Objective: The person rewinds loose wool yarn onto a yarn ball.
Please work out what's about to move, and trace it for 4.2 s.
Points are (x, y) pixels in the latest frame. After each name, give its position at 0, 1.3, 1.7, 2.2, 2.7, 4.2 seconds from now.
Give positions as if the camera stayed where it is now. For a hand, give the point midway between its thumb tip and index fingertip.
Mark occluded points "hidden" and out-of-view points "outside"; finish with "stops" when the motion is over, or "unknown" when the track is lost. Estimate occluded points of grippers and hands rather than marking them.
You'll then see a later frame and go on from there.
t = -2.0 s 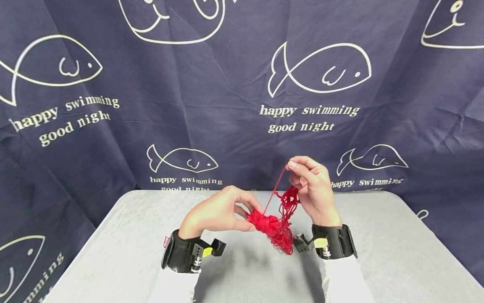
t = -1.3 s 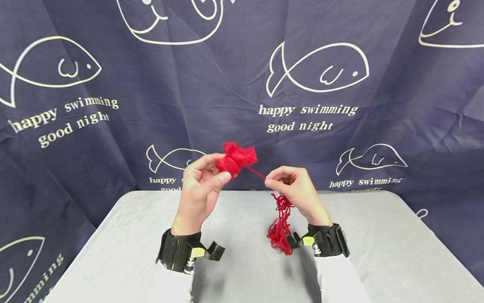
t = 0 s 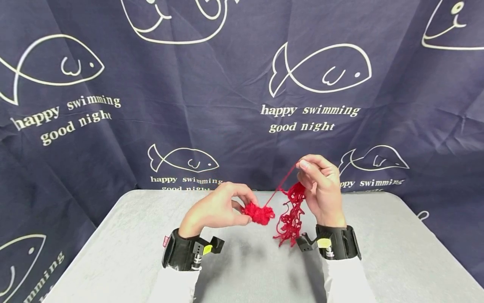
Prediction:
red yarn ball: (259, 214) (232, 157) (245, 177) (262, 223) (254, 199) (252, 206)
loose tangle of red yarn: (291, 215) (281, 225) (287, 221) (290, 212) (287, 215) (287, 215)
left hand: (250, 216) (227, 163) (239, 183) (254, 222) (241, 202) (245, 209)
right hand: (300, 164) (260, 200) (271, 184) (284, 168) (270, 177) (283, 174)

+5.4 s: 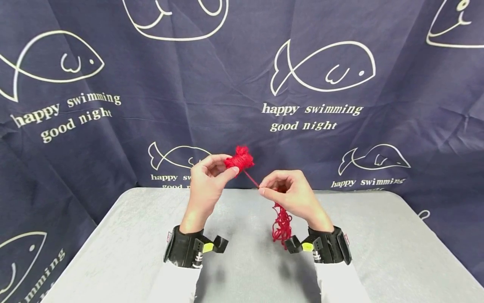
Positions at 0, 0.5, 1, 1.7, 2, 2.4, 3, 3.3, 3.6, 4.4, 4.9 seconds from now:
red yarn ball: (240, 160) (248, 188) (260, 227) (226, 150) (225, 154) (235, 171) (252, 231) (249, 216) (241, 162) (244, 185) (250, 219)
loose tangle of red yarn: (282, 224) (284, 218) (286, 215) (280, 225) (280, 225) (285, 220) (291, 213) (285, 220) (281, 225) (286, 218) (287, 216)
left hand: (232, 165) (244, 194) (252, 224) (216, 156) (219, 160) (229, 175) (244, 228) (240, 212) (229, 168) (238, 190) (241, 216)
right hand: (258, 191) (270, 178) (278, 173) (258, 192) (260, 196) (277, 180) (292, 165) (273, 178) (262, 198) (280, 174) (284, 170)

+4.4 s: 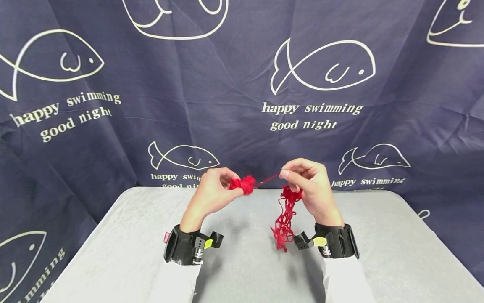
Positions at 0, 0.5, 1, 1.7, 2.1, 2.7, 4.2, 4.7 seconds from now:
red yarn ball: (244, 184) (249, 218) (233, 153) (238, 177) (251, 227) (223, 153) (258, 179) (258, 180)
loose tangle of red yarn: (286, 217) (286, 215) (279, 224) (283, 216) (285, 204) (284, 217) (271, 233) (271, 233)
left hand: (238, 189) (241, 215) (221, 160) (233, 182) (242, 223) (211, 160) (249, 184) (250, 178)
right hand: (280, 173) (284, 169) (259, 191) (276, 176) (287, 168) (272, 188) (258, 183) (261, 185)

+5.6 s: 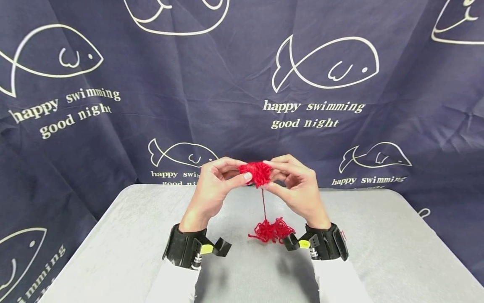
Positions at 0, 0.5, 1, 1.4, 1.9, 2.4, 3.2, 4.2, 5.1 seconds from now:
red yarn ball: (256, 173) (258, 173) (255, 174) (252, 177) (257, 180) (255, 179) (250, 177) (245, 163) (257, 176)
loose tangle of red yarn: (272, 231) (272, 231) (272, 231) (272, 231) (272, 231) (272, 231) (292, 224) (278, 226) (283, 225)
left hand: (247, 173) (252, 173) (256, 174) (251, 173) (261, 180) (256, 177) (250, 176) (242, 159) (258, 176)
right hand: (262, 177) (260, 178) (255, 180) (253, 181) (254, 184) (253, 181) (280, 180) (251, 178) (262, 183)

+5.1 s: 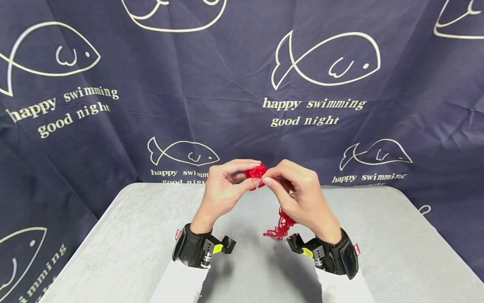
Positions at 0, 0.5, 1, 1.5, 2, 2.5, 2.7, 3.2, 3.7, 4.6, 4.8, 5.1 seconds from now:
red yarn ball: (256, 175) (267, 193) (268, 193) (252, 184) (233, 156) (249, 167) (263, 185) (267, 192) (260, 177) (253, 166) stops
loose tangle of red yarn: (282, 225) (283, 219) (288, 216) (288, 222) (275, 228) (281, 225) (287, 221) (292, 213) (287, 215) (282, 223) stops
left hand: (257, 175) (266, 192) (269, 195) (249, 181) (231, 151) (251, 168) (262, 185) (265, 192) (256, 174) (252, 167) stops
right hand: (261, 182) (270, 174) (274, 171) (269, 173) (250, 200) (260, 190) (269, 180) (273, 174) (264, 179) (255, 187) stops

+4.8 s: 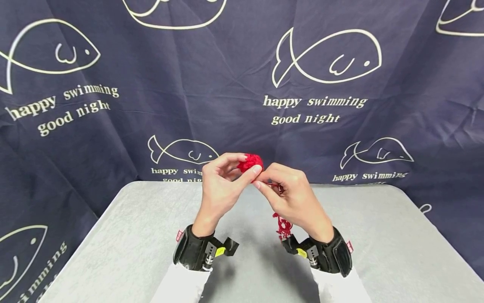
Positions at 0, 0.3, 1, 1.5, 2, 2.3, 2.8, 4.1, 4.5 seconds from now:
red yarn ball: (250, 165) (252, 166) (254, 190) (256, 199) (249, 173) (246, 165) (238, 159) (261, 191) (254, 174)
loose tangle of red yarn: (283, 222) (282, 221) (287, 215) (286, 214) (284, 215) (283, 217) (279, 218) (286, 212) (284, 216)
left hand: (252, 165) (252, 165) (254, 193) (251, 200) (244, 168) (241, 160) (237, 157) (256, 192) (249, 175)
right hand: (253, 186) (256, 188) (266, 177) (263, 176) (257, 178) (254, 181) (249, 192) (266, 173) (260, 178)

